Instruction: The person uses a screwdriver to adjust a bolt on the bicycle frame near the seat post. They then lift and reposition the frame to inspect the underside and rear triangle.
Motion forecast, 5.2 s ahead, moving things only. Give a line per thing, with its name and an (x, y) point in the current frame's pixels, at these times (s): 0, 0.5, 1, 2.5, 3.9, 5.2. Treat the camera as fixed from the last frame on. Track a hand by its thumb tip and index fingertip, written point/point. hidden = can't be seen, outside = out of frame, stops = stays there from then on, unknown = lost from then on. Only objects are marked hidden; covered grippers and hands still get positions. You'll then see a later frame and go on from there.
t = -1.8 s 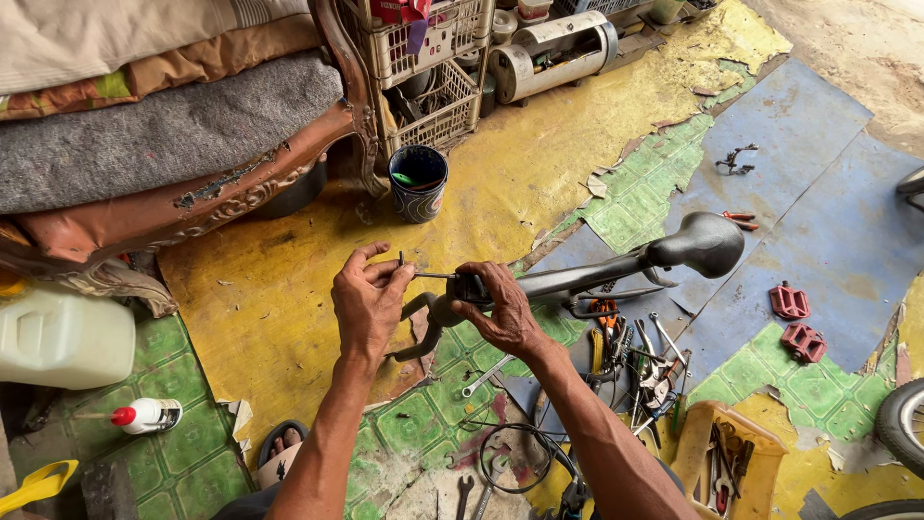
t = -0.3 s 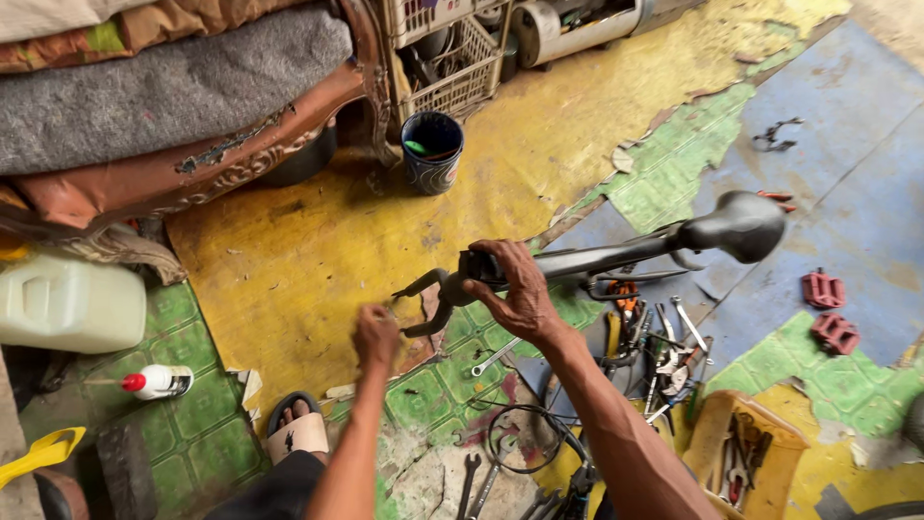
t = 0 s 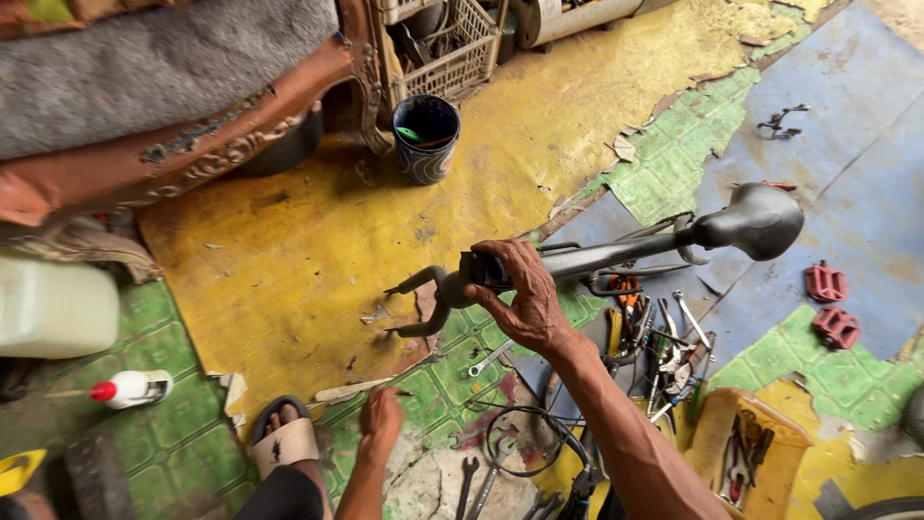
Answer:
L-shaped hex key: (383, 298) (386, 292) (389, 285) (430, 270) (431, 271) (427, 280)
left hand: (401, 388)/(402, 379) (410, 390)/(408, 378) (400, 282)/(399, 276) (456, 266)/(449, 266) (456, 264)/(447, 270) (428, 259)/(422, 247)

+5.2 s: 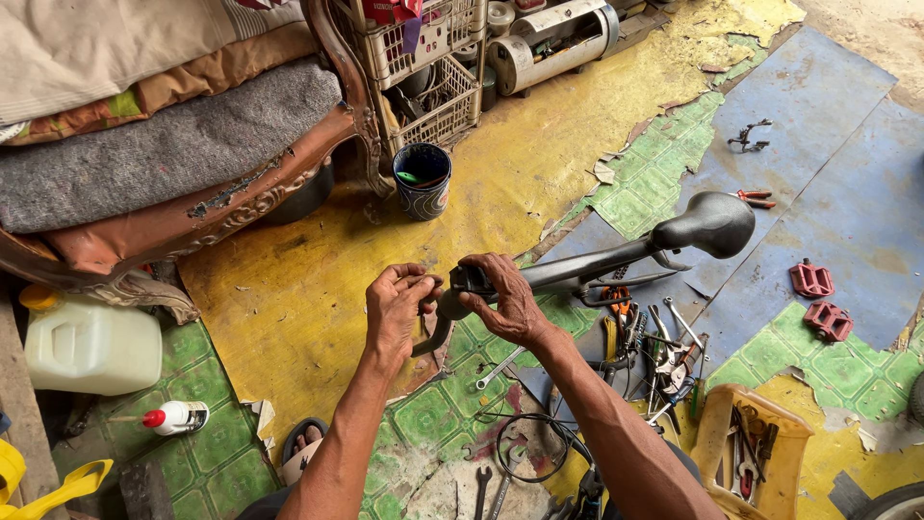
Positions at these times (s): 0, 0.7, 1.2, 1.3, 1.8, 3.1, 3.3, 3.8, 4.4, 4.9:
L-shaped hex key: (429, 299) (433, 309) (440, 312) (441, 313) (442, 289) (434, 283) (436, 282) (434, 261) (435, 293) (438, 296)
left hand: (428, 280)/(423, 271) (441, 285)/(439, 281) (443, 285)/(442, 286) (444, 285)/(443, 288) (451, 281)/(447, 279) (435, 284)/(439, 304) (431, 267)/(434, 266) (435, 274)/(422, 253) (440, 294)/(457, 283) (444, 288)/(440, 291)

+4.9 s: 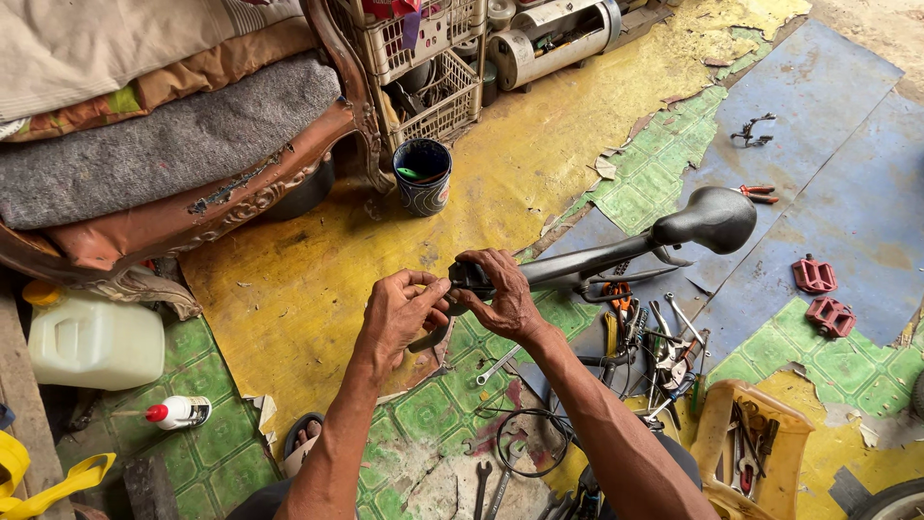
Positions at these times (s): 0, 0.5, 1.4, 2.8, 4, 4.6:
left hand: (443, 283)/(439, 287) (436, 303)/(431, 295) (447, 270)/(450, 280) (432, 263)/(445, 285) (448, 281)/(434, 279) (433, 294)/(416, 292)

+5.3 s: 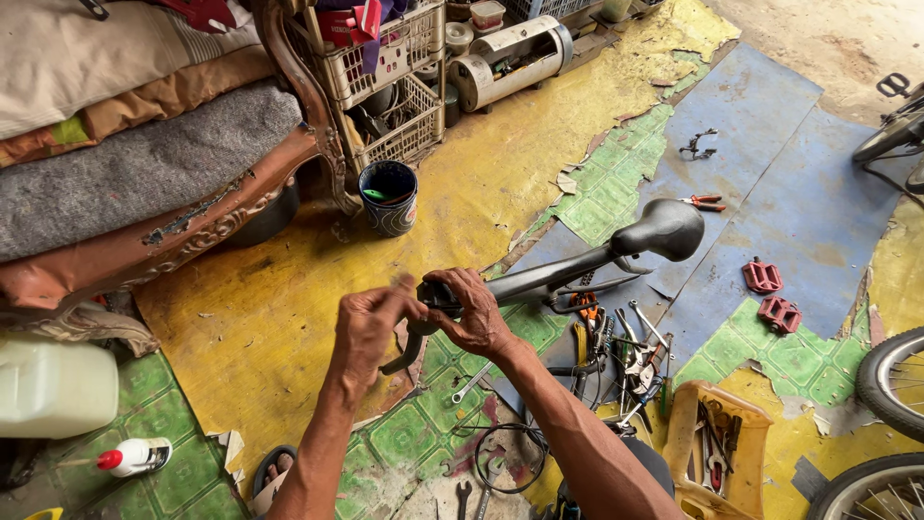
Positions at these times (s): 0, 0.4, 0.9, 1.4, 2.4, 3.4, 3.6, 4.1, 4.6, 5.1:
L-shaped hex key: (409, 293) (407, 311) (402, 308) (401, 277) (407, 317) (414, 282) (420, 291) (411, 311) (404, 310) (410, 275)
left hand: (414, 293)/(421, 308) (426, 327)/(401, 320) (404, 319)/(392, 313) (402, 282)/(387, 261) (421, 343)/(405, 329) (405, 280)/(413, 274) (418, 289)/(420, 285) (445, 322)/(421, 308) (406, 331)/(383, 339) (403, 279)/(418, 277)

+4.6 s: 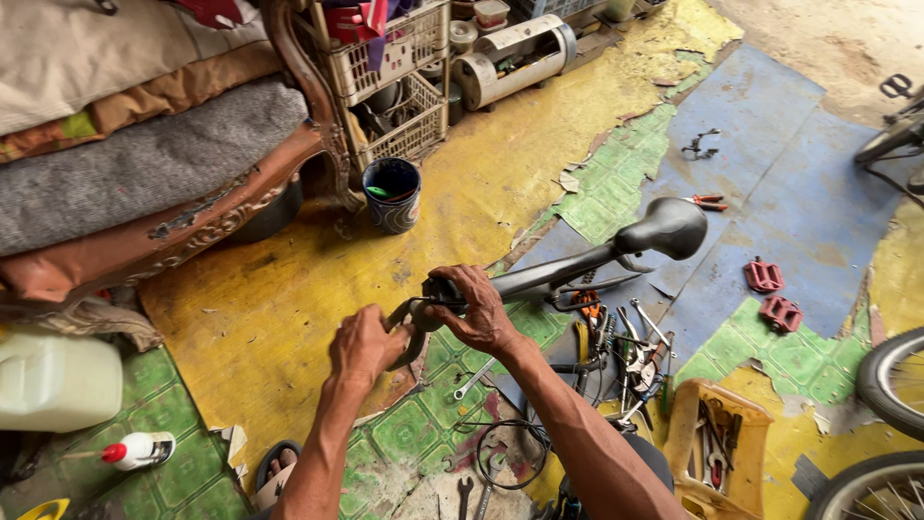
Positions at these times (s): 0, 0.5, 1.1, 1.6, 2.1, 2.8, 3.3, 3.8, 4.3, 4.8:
L-shaped hex key: (407, 306) (414, 271) (413, 304) (406, 293) (418, 294) (412, 306) (409, 272) (416, 300) (411, 301) (412, 279)
left hand: (408, 328)/(386, 336) (407, 275)/(422, 273) (432, 326)/(419, 327) (407, 304)/(405, 297) (414, 286)/(425, 296) (412, 339)/(421, 329) (418, 294)/(415, 276) (429, 306)/(427, 308) (414, 316)/(392, 312) (412, 285)/(422, 283)

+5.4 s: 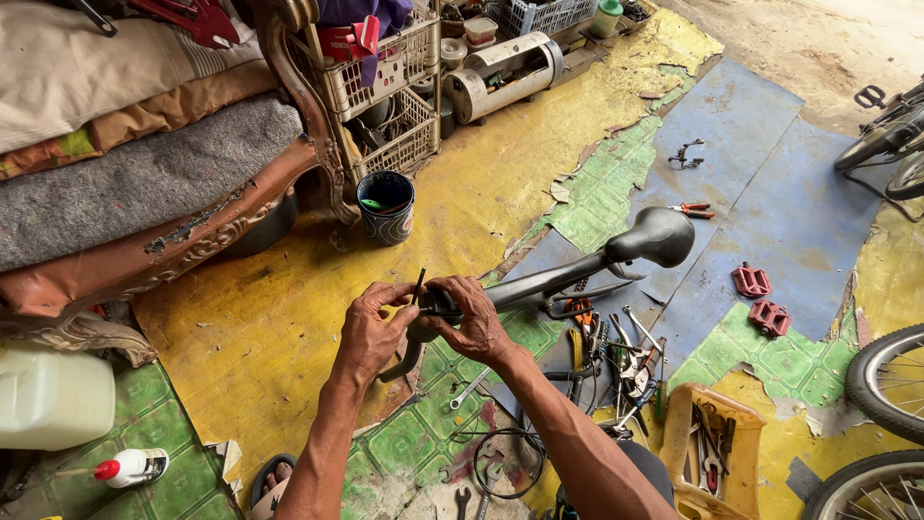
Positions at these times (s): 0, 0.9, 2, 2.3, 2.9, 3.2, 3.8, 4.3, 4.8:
L-shaped hex key: (417, 289) (385, 282) (351, 413) (353, 379) (403, 297) (399, 295) (408, 304) stops
left hand: (416, 306)/(419, 292) (390, 302)/(389, 300) (353, 406)/(347, 407) (358, 362)/(360, 363) (415, 304)/(416, 312) (415, 298)/(417, 308) (420, 306)/(423, 316) (425, 305)/(426, 311) (426, 308)/(428, 309)
right hand: (421, 322)/(428, 283) (428, 315)/(431, 284) (438, 329)/(445, 288) (443, 326)/(445, 286) (437, 321)/(438, 282) stops

